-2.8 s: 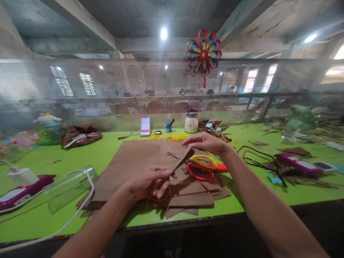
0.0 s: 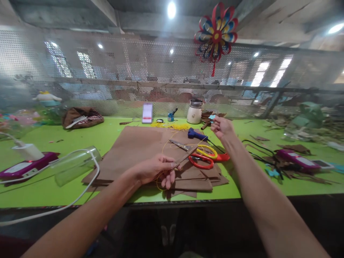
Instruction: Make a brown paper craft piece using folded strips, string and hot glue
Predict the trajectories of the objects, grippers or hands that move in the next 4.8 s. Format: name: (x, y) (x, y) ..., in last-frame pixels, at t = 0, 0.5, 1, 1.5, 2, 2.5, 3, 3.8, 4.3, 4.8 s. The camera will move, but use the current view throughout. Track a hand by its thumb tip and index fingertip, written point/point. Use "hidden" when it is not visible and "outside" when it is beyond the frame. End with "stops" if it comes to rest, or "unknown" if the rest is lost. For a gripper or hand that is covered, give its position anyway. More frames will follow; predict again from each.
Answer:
folded brown paper strip: (184, 158) (184, 158) (167, 136) (168, 136) (164, 133) (156, 126) (191, 125) (211, 122) (205, 121) (181, 131)
yellow string: (163, 161) (166, 146) (156, 169) (164, 165) (163, 160) (163, 165) (174, 151) (146, 131) (155, 143) (172, 159)
left hand: (180, 166)/(182, 171) (175, 167)/(179, 172) (158, 145)/(166, 149) (157, 142)/(161, 151) (154, 139)/(158, 146) (152, 136)/(158, 140) (171, 151)/(178, 154) (100, 140)/(101, 147) (135, 125)/(131, 127) (179, 131)/(185, 138)
right hand: (213, 116)/(218, 120) (229, 114)/(234, 120) unknown

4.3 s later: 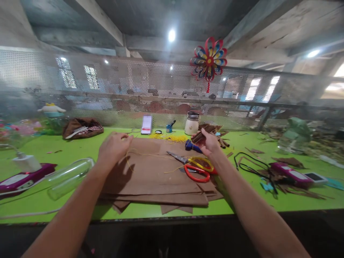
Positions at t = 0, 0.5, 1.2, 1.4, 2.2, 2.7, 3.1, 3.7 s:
folded brown paper strip: (201, 135) (178, 145) (173, 151) (172, 154) (153, 137) (147, 141) (143, 139) (141, 136)
yellow string: (153, 156) (170, 172) (170, 174) (171, 176) (164, 166) (158, 165) (152, 169) (151, 177)
left hand: (135, 138)/(132, 140) (177, 145)/(182, 152) (175, 155)/(181, 159) (175, 152)/(181, 160) (157, 138)/(160, 140) (151, 140)/(151, 140) (149, 141)/(146, 139) (145, 138)/(145, 136)
right hand: (201, 129)/(199, 132) (175, 142)/(171, 143) (173, 148)/(167, 156) unknown

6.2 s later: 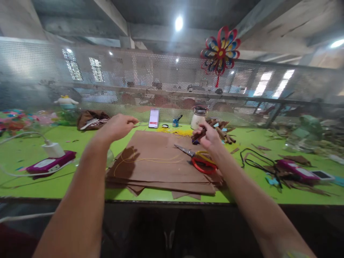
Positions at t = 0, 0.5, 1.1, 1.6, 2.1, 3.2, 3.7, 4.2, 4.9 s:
folded brown paper strip: (200, 134) (193, 135) (183, 136) (162, 145) (173, 148) hidden (162, 139) (166, 143) (169, 155)
yellow string: (153, 159) (144, 158) (162, 160) (142, 164) (149, 167) (141, 164) (137, 152) (144, 160) (137, 148)
left hand: (138, 124)/(140, 121) (192, 141)/(190, 135) (181, 142)/(186, 139) (162, 148)/(166, 142) (177, 155)/(175, 158) unknown
right hand: (203, 122)/(204, 125) (190, 128)/(188, 134) (190, 130)/(190, 130) (169, 143)/(170, 144) (172, 148)/(172, 149) (155, 165)/(149, 169) (182, 161)/(178, 161) (179, 150)/(177, 150) (206, 164)/(201, 156)

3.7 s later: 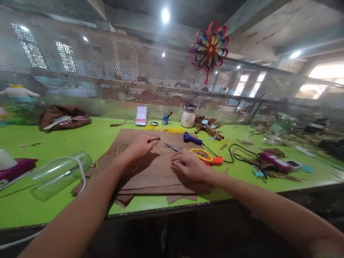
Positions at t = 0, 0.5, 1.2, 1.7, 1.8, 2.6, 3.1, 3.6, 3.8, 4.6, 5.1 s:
folded brown paper strip: (153, 140) (157, 144) (161, 157) (163, 158) (163, 159) (163, 158) (163, 156) (165, 156) (164, 156) (158, 161) (162, 159)
yellow string: (123, 156) (133, 165) (123, 152) (124, 152) (123, 152) (128, 152) (127, 154) (127, 154) (126, 154) (112, 164) (124, 159)
scissors with red and yellow handles: (193, 153) (193, 153) (190, 155) (194, 152) (197, 151) (205, 146) stops
left hand: (160, 142)/(159, 145) (164, 148)/(163, 151) (167, 164)/(164, 164) (167, 162)/(166, 164) (167, 163)/(167, 164) (166, 164)/(168, 162) (166, 161)/(168, 160) (170, 160)/(171, 159) (169, 161)/(169, 161) (160, 144)/(161, 146) (167, 147)/(163, 151)
right hand: (176, 163)/(172, 163) (173, 151)/(169, 151) (200, 163)/(194, 156) (205, 158)/(198, 150) (207, 155)/(202, 148) (174, 145)/(174, 147) (176, 147)/(177, 149) (220, 178)/(220, 182) (181, 159)/(179, 154) (173, 161)/(173, 165) (173, 162)/(171, 165)

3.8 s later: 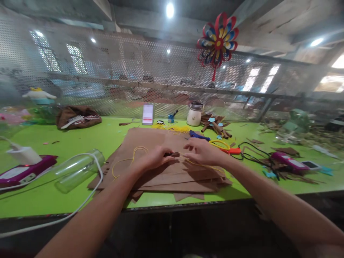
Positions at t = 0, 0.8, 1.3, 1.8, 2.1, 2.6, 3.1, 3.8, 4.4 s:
folded brown paper strip: (171, 154) (165, 159) (169, 157) (172, 158) (173, 158) (173, 155) stops
yellow string: (135, 152) (122, 161) (133, 156) (139, 154) stops
left hand: (176, 158)/(176, 158) (166, 142)/(168, 144) (173, 145)/(169, 149) (175, 159)/(176, 159) (175, 158)/(174, 159) (175, 151)/(173, 158) (177, 159)/(176, 158) (174, 157)/(173, 159) (173, 156)/(171, 159)
right hand: (187, 157)/(186, 152) (179, 159)/(180, 163) (179, 159)/(178, 162) (178, 158)/(178, 161) (179, 159)/(177, 162) (178, 159)/(177, 160) (179, 159)/(177, 161) (178, 159)/(177, 160) (180, 157)/(179, 159)

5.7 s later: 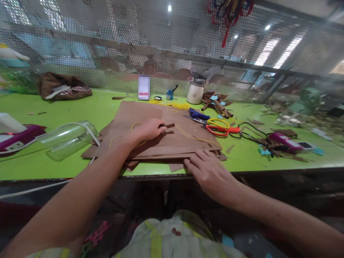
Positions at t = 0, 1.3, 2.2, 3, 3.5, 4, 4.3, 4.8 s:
folded brown paper strip: (166, 126) (166, 126) (165, 126) (165, 126) (165, 124) (160, 119) (157, 109) (166, 121)
yellow string: (133, 128) (133, 128) (133, 128) (133, 128) (133, 128) (126, 124) (114, 135) (129, 125)
small brown paper sheet: (180, 166) (189, 175) (191, 172) (186, 167) (239, 144) (196, 149) (177, 152) (177, 141)
left hand: (166, 129)/(164, 131) (165, 129)/(164, 131) (165, 128)/(164, 132) (166, 129)/(164, 131) (165, 126)/(163, 130) (161, 121)/(160, 126) (160, 112)/(160, 117) (169, 124)/(167, 129)
right hand: (191, 169)/(186, 166) (203, 187)/(195, 184) (200, 176)/(205, 186) (195, 171)/(192, 172) (284, 129)/(272, 136) unknown

